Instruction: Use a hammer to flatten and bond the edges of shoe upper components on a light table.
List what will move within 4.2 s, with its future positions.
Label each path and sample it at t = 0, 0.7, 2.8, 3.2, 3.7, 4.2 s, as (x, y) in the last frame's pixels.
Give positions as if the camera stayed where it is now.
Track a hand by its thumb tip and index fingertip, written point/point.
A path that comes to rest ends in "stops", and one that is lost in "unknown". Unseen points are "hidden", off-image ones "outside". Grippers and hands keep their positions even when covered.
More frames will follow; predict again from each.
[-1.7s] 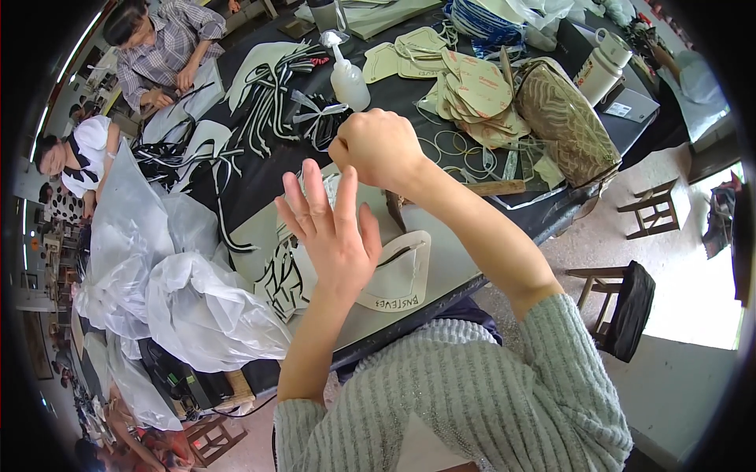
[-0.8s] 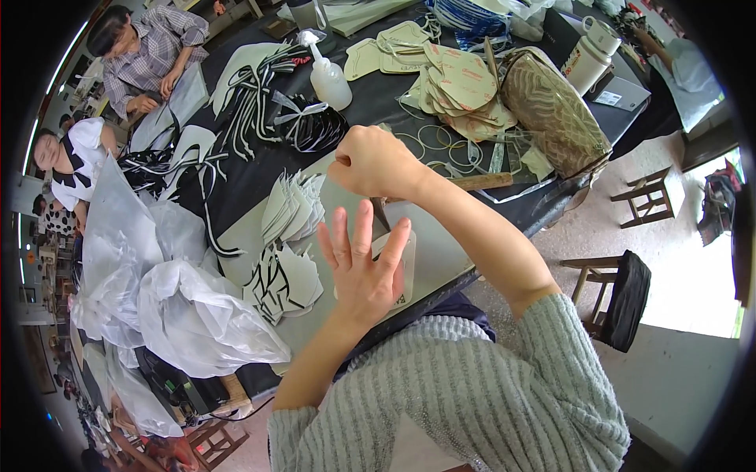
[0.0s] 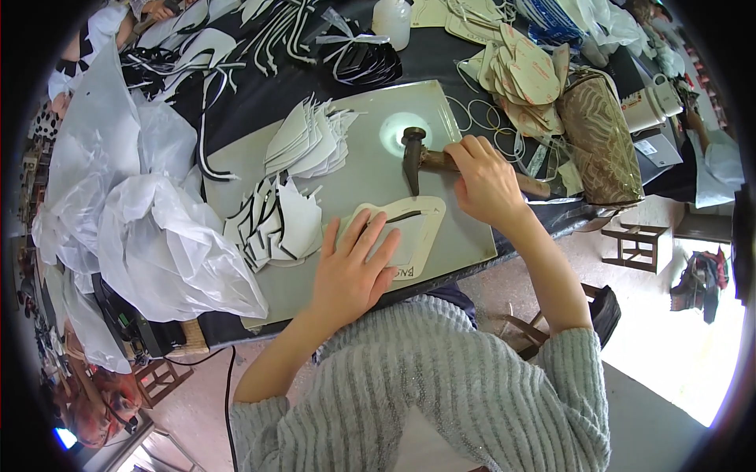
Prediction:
wooden-handled hammer: (455, 164) (478, 223) (459, 208) (453, 197) (455, 206) (455, 207)
cream lettered template: (399, 240) (396, 239) (410, 228) stops
white shoe piece with black trim: (396, 237) (394, 236) (410, 228) stops
left hand: (389, 268)/(395, 232) (383, 272)/(370, 237) (394, 230)/(400, 214) (395, 233)/(403, 215) (397, 237)/(402, 222) (396, 238)/(400, 212)
right hand: (461, 175)/(450, 148) (463, 233)/(484, 232) (448, 219)/(469, 211) stops

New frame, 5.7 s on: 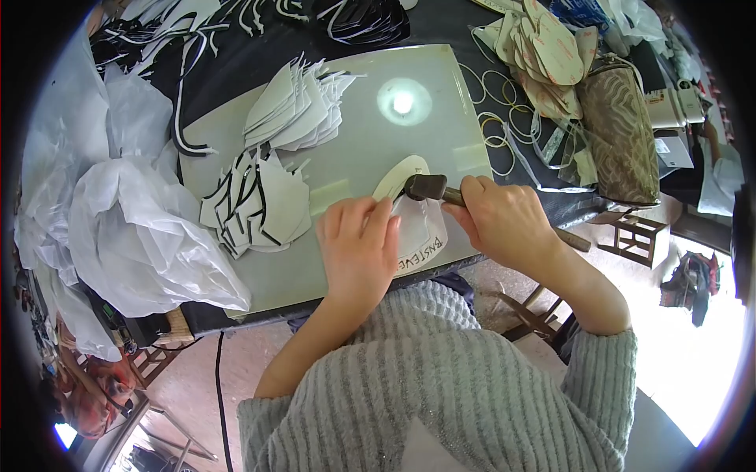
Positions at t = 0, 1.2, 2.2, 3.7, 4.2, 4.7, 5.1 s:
wooden-handled hammer: (462, 198) (462, 199) (458, 205) (447, 224) (448, 221) (445, 228) (437, 245)
cream lettered template: (408, 218) (403, 221) (404, 223) (405, 229) (402, 230) stops
white shoe piece with black trim: (411, 219) (407, 221) (409, 226) (408, 240) (403, 241) (399, 248) (409, 228)
left hand: (391, 220)/(393, 200) (380, 227)/(385, 206) (386, 242)/(389, 220) (383, 251)/(387, 227) (377, 251)/(378, 236) (375, 250)/(369, 240) (372, 255)/(370, 241)
right hand: (450, 207)/(478, 203) (451, 210)/(478, 207) (447, 217)/(476, 210) (435, 232)/(467, 221) (442, 235)/(466, 218) (436, 247)/(463, 226) (417, 256)/(449, 246)

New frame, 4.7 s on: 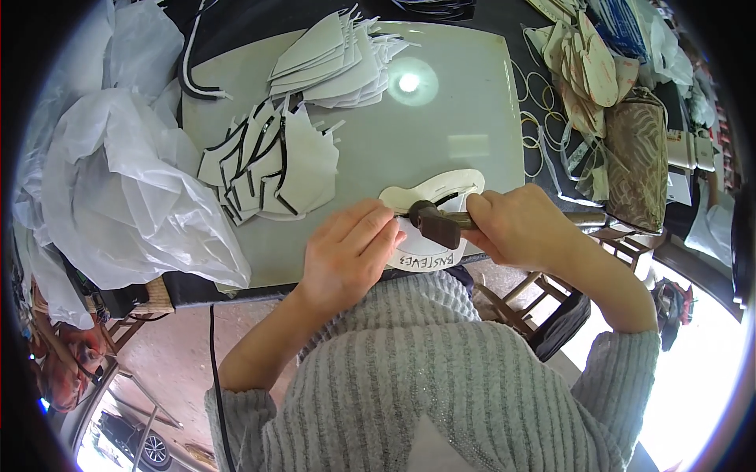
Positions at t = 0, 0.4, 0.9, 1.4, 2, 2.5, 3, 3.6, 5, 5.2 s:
wooden-handled hammer: (470, 221) (460, 237) (449, 230) (476, 217) (472, 210) (471, 201) (490, 144) (478, 164) (482, 141) (488, 142)
cream lettered template: (430, 222) (430, 221) (425, 214) (430, 217) (427, 183) (419, 182) (429, 179) (427, 187) (409, 179) (409, 179)
white shoe piece with black trim: (423, 235) (436, 215) (425, 224) (428, 221) (422, 195) (421, 194) (439, 185) (440, 192) (309, 184) (294, 187)
left hand: (394, 233)/(393, 222) (390, 238)/(394, 223) (393, 233)/(386, 224) (384, 212)/(387, 200) (384, 182)/(375, 160) (349, 144)/(326, 138) (402, 215)/(411, 189) (397, 212)/(409, 190) (292, 179)/(273, 189) (321, 52)/(294, 61)
right hand: (458, 239)/(488, 221) (438, 245)/(472, 239) (430, 238)/(462, 236) (455, 221)/(483, 231) (456, 216)/(483, 223) (445, 211)/(478, 217) (474, 144)/(500, 160) (465, 172)/(489, 183) (464, 136)/(468, 153) (467, 142)/(471, 157)

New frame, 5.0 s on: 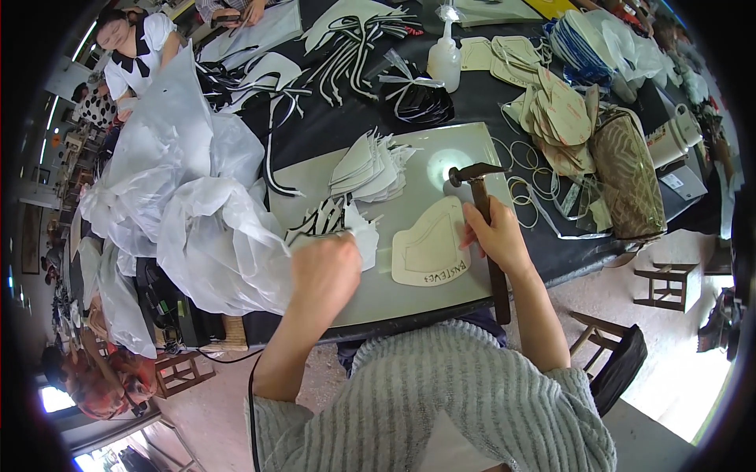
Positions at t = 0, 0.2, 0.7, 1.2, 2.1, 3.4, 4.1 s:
wooden-handled hammer: (482, 209) (487, 209) (487, 211) (480, 204) (485, 233) (467, 231) (465, 232)
white shoe piece with black trim: (351, 164) (351, 164) (352, 154) (348, 133) (450, 238) (442, 241) (441, 244)
left hand: (350, 247)/(337, 252) (361, 163)/(346, 170) (367, 169)/(349, 155) (352, 145)/(340, 133) (439, 245)/(424, 223) (411, 249)/(401, 221) (412, 260)/(412, 239)
right hand: (467, 208)/(475, 221) (471, 212)/(478, 223) (470, 210)/(476, 223) (462, 209)/(474, 220) (466, 233)/(474, 238) (451, 255)/(472, 242) (452, 256)/(472, 241)

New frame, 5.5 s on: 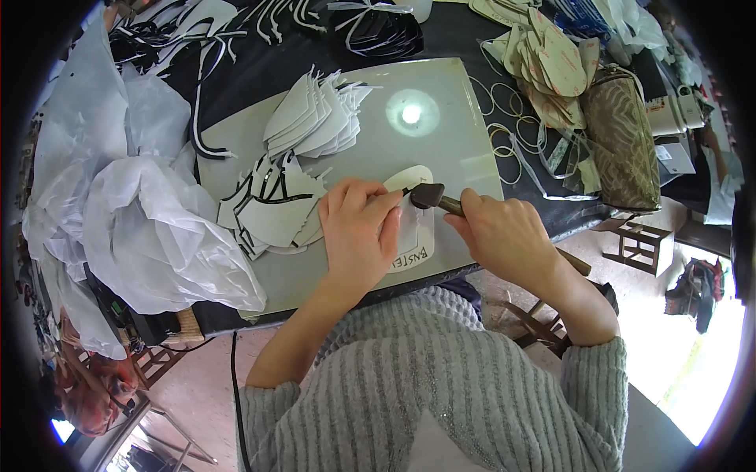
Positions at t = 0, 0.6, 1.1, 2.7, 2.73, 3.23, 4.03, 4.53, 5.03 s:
cream lettered template: (399, 224) (410, 227) (419, 226) (405, 226) stops
white shoe piece with black trim: (404, 225) (414, 225) (420, 226) (412, 227) stops
left hand: (394, 214)/(397, 195) (398, 206)/(397, 196) (401, 218)/(405, 201) (395, 225)/(402, 205) (395, 225)/(403, 205) (395, 237)/(397, 214) (393, 234)/(397, 217) (389, 207)/(388, 204) (393, 223)/(399, 205)
right hand: (452, 221)/(477, 216) (459, 208)/(483, 204) (457, 207)/(482, 203) (450, 209)/(477, 199) (450, 210)/(476, 200) (448, 212)/(477, 203) (449, 215)/(476, 211) (455, 214)/(483, 209) (452, 212)/(479, 204)

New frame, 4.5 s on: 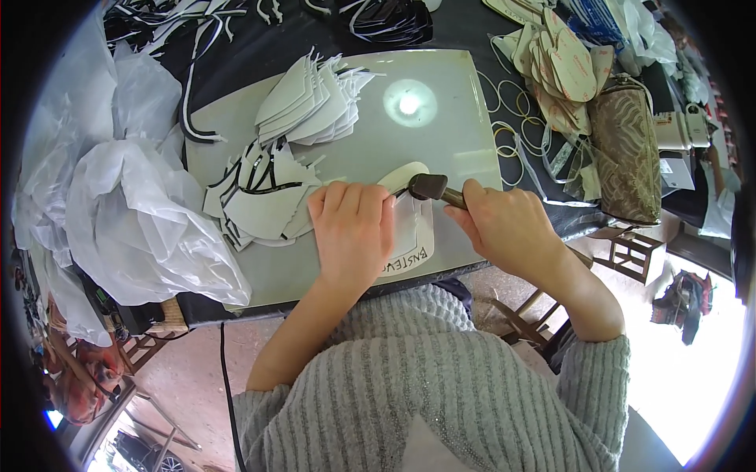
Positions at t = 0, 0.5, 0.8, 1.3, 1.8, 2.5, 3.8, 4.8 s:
wooden-handled hammer: (462, 201) (457, 198) (456, 201) (461, 189) (454, 198) (452, 201) (468, 201) (445, 221)
left hand: (384, 201)/(383, 198) (387, 218)/(394, 200) (386, 217)/(393, 198) (386, 218)/(391, 200) (384, 226)/(394, 203) (376, 229)/(379, 207) (380, 247)/(381, 222) (371, 243)/(378, 229)
right hand: (453, 212)/(482, 210) (450, 211)/(479, 204) (448, 216)/(479, 208) (446, 202)/(478, 195) (443, 213)/(473, 206) (440, 213)/(471, 207) (433, 221)/(467, 217) (427, 235)/(461, 227)

